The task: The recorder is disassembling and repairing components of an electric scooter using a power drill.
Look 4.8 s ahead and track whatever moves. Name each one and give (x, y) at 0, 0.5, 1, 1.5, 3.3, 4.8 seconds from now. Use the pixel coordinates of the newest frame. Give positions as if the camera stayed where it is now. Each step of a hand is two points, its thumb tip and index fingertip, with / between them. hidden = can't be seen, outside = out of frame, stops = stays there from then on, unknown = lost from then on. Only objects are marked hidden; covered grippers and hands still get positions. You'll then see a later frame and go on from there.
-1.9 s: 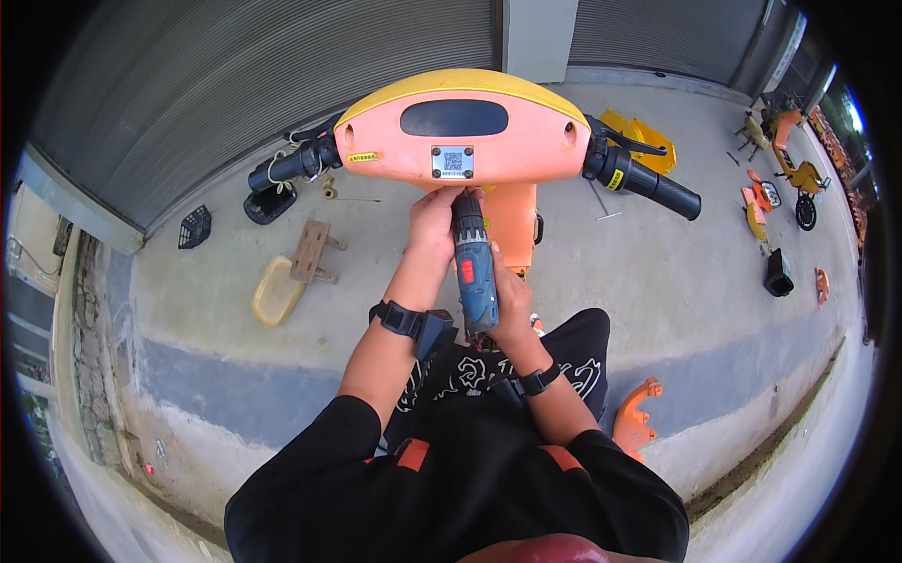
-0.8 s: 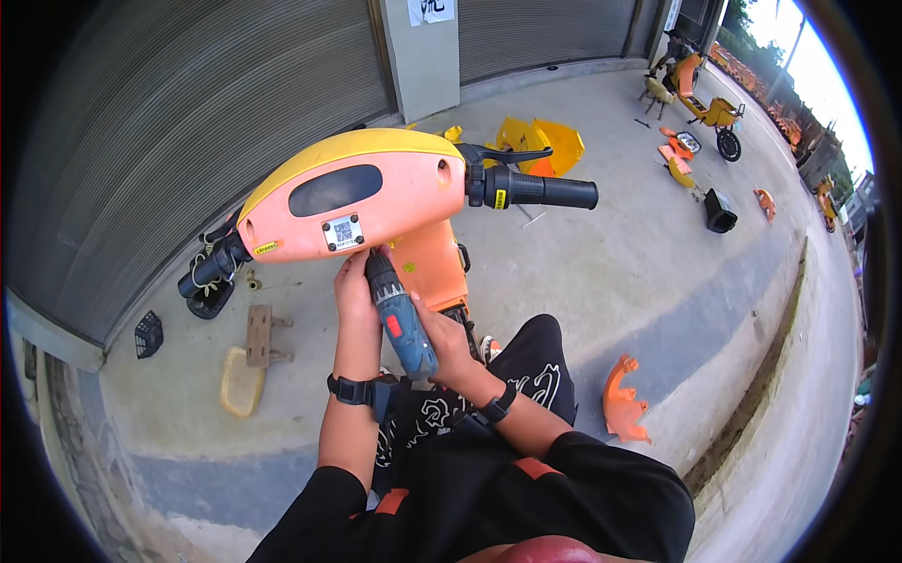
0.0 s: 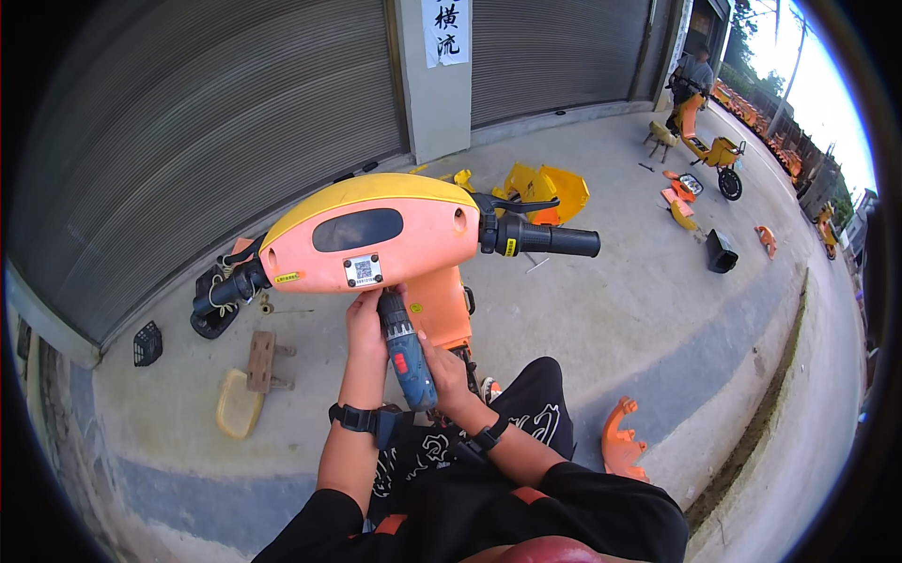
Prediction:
right hand: (419, 368)/(424, 330) (415, 370)/(422, 329) (410, 374)/(422, 328) (410, 375)/(422, 327) (405, 373)/(419, 322) (392, 374)/(414, 322)

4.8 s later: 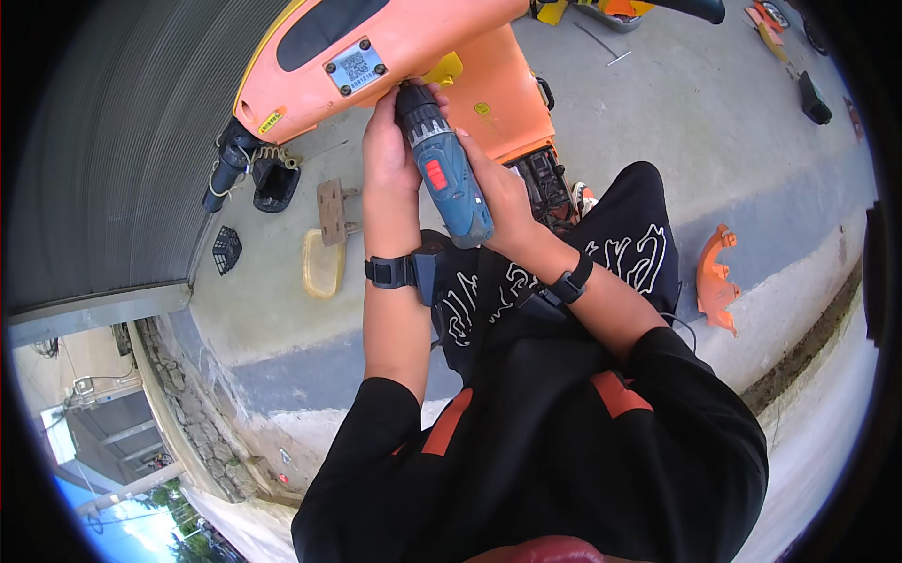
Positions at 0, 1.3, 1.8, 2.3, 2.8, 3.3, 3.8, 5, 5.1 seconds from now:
left hand: (390, 88)/(418, 84) (387, 89)/(421, 79) (385, 86)/(416, 76) (383, 89)/(402, 77) (385, 85)/(403, 75) (380, 87)/(405, 78) (385, 83)/(410, 75) (379, 84)/(393, 87) (387, 87)/(397, 85)

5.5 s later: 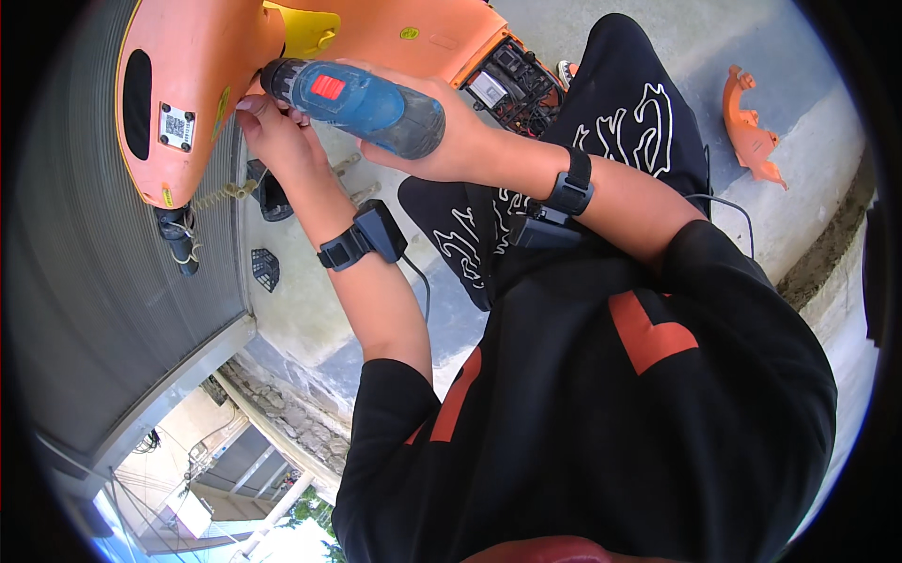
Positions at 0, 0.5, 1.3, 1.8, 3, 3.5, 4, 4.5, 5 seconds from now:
blue cordless power drill: (358, 106) (359, 122) (350, 127) (342, 141) (369, 114) (373, 109) (371, 115) (363, 119) (364, 123)
left hand: (237, 94)/(262, 72) (262, 82)/(261, 73) (243, 90)/(254, 78) (257, 90)/(266, 83) (291, 67)/(280, 63) (280, 64)/(289, 61) (291, 63)/(295, 59) stops
right hand: (368, 154)/(337, 68) (388, 153)/(347, 72) (379, 159)/(337, 75) (384, 163)/(333, 84) (389, 146)/(356, 66) (398, 132)/(353, 64) (399, 121)/(352, 67) (402, 108)/(348, 76) (402, 121)/(345, 77)

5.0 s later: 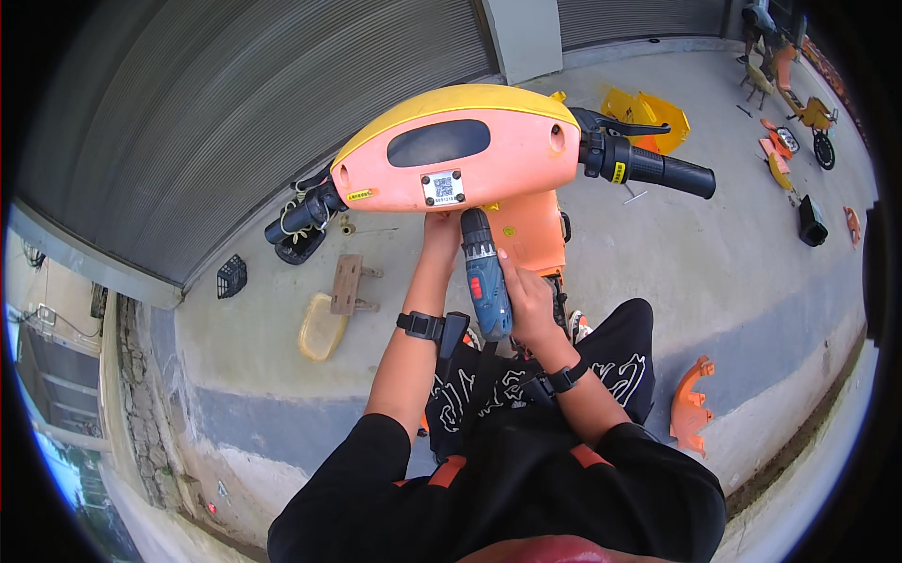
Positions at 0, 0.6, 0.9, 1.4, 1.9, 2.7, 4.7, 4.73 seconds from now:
blue cordless power drill: (486, 279) (573, 332) (585, 331) stops
beige coiled cord: (345, 224) (345, 224) (345, 224) (345, 224) (348, 223) (356, 223) (352, 256) (350, 250)
left hand: (463, 201)/(464, 191) (383, 296)/(396, 292) (247, 251)/(261, 245) (308, 186)/(300, 213) (302, 184)/(305, 206) (333, 204)/(338, 208) (349, 228)/(351, 245) (344, 225)/(346, 239)
right hand: (501, 294)/(508, 249) (564, 319)/(564, 316) (582, 315)/(579, 318) (577, 332)/(579, 318) (582, 323)/(579, 325) (575, 337)/(581, 320) (581, 349)/(586, 320) (580, 348)/(585, 320)

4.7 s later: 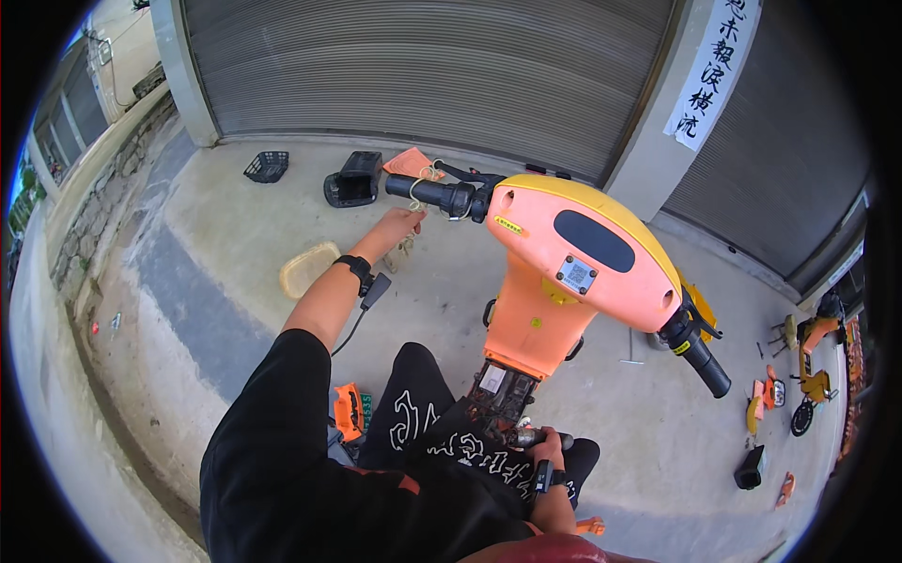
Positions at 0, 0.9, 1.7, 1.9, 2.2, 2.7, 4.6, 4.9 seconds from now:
beige coiled cord: (406, 239) (420, 235) (248, 176) (293, 182) (394, 286) (376, 270) (359, 278) (380, 281)
left hand: (422, 218)/(412, 229) (445, 209)/(433, 221) (217, 178)/(227, 197) (270, 182)/(269, 202) (386, 302)/(379, 319) (368, 268)/(365, 277) (345, 286)/(337, 282) (381, 297)/(374, 296)
right hand: (524, 446)/(541, 427) (535, 424)/(531, 424) stops

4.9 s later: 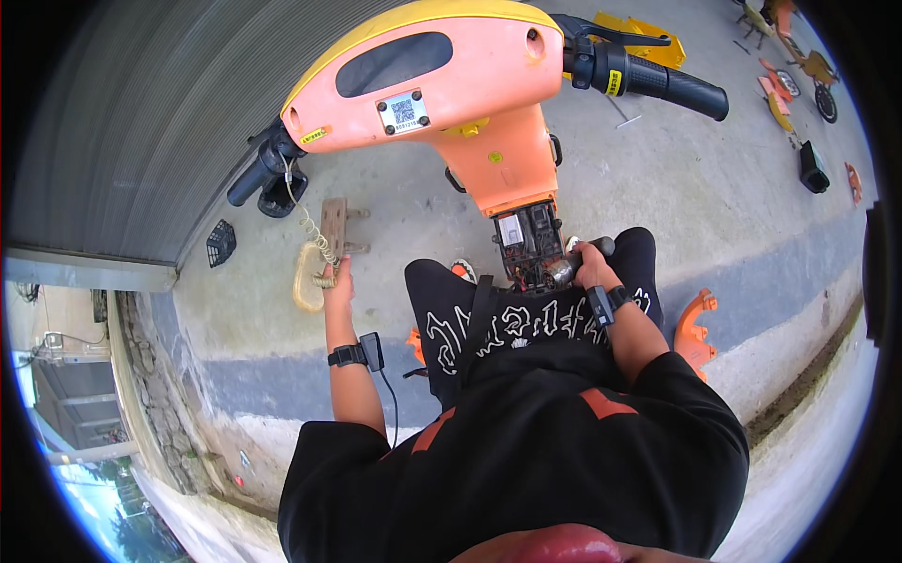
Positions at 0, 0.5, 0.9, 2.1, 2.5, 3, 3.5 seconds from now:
beige coiled cord: (326, 253) (355, 226) (339, 259) (330, 278) (325, 237) (289, 253) (289, 253)
left hand: (348, 257)/(346, 261) (365, 215)/(381, 217) (355, 265)/(355, 271) (341, 280)/(351, 288) (342, 251)/(330, 245) (251, 122)/(257, 128) (253, 132)/(260, 149)

